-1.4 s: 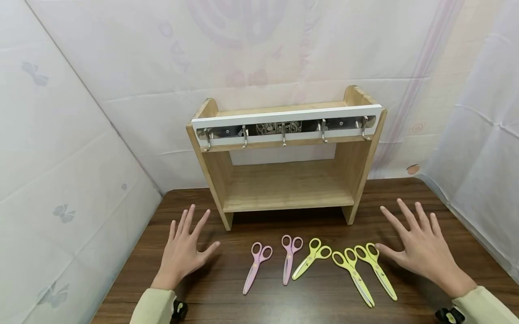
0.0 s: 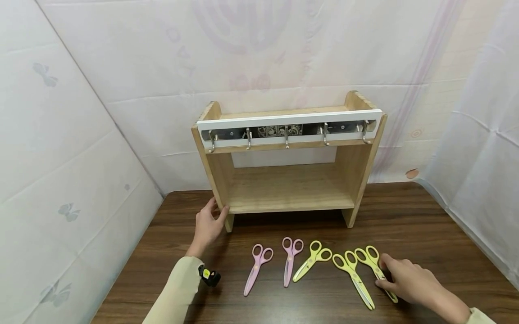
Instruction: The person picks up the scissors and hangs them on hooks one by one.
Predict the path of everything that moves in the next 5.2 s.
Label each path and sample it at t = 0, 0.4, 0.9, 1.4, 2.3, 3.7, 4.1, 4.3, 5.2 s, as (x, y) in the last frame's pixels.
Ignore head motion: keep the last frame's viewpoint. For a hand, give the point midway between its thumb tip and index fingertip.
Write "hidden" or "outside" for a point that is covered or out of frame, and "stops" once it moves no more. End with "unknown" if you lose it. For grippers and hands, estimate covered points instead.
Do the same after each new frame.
yellow scissors: (376, 268) (377, 268) (377, 265) (377, 265) (383, 238) (380, 182) (375, 170) (373, 167) (366, 164)
right hand: (372, 279) (373, 279) (378, 277) (379, 275) (387, 249) (382, 190) (377, 178) (374, 174) (366, 171)

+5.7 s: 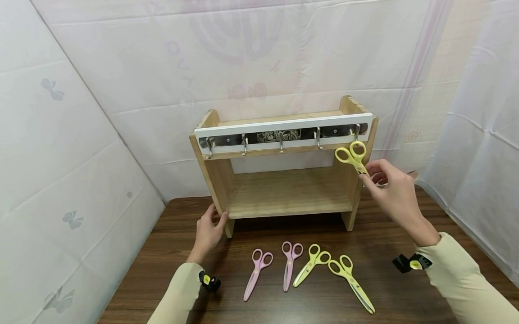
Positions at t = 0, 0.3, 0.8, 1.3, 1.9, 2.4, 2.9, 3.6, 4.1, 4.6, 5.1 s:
right hand: (358, 173) (354, 175) (352, 175) (351, 175) (354, 178) (358, 202) (351, 233) (344, 261) (345, 276) (349, 291) (351, 293)

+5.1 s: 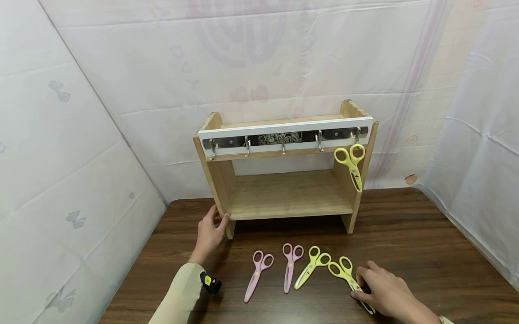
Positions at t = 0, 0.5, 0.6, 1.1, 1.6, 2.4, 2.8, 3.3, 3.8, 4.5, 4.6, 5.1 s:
yellow scissors: (350, 280) (350, 280) (350, 279) (348, 278) (346, 277) (347, 237) (348, 216) (342, 200) (335, 179) (329, 172) stops
right hand: (351, 294) (352, 294) (352, 294) (353, 288) (351, 288) (354, 246) (354, 224) (347, 205) (337, 187) (330, 181) (330, 181) (326, 180)

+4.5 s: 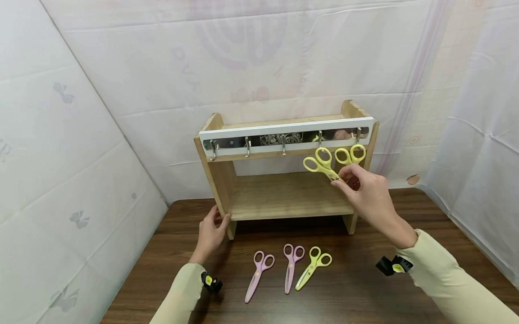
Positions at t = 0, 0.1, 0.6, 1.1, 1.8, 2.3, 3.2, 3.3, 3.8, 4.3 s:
yellow scissors: (329, 173) (329, 173) (327, 173) (322, 173) stops
right hand: (331, 182) (330, 181) (327, 181) (320, 181) unknown

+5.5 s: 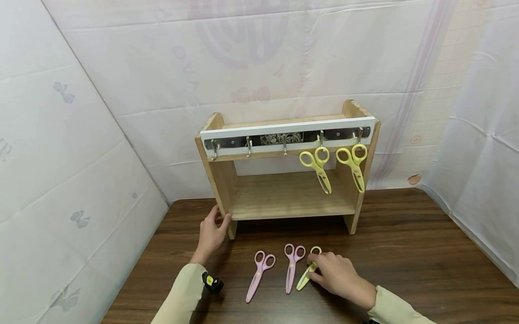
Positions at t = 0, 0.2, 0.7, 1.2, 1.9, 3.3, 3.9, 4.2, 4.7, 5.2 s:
yellow scissors: (313, 267) (314, 268) (325, 270) (328, 269) (330, 268) (323, 238) (307, 206) (299, 194) (290, 174) (289, 172)
right hand: (301, 274) (302, 275) (313, 276) (329, 276) (336, 280) (332, 243) (313, 210) (304, 200) (293, 186) (290, 184)

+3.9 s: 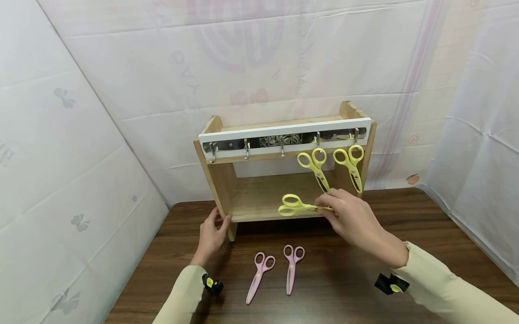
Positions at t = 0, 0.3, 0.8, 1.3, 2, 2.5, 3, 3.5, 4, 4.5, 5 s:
yellow scissors: (305, 207) (296, 195) (288, 175) (287, 173) (288, 176) (286, 176) stops
right hand: (311, 211) (302, 200) (291, 186) (288, 185) (288, 188) (285, 189) (282, 192) (281, 194) (282, 195) (288, 205) (282, 248)

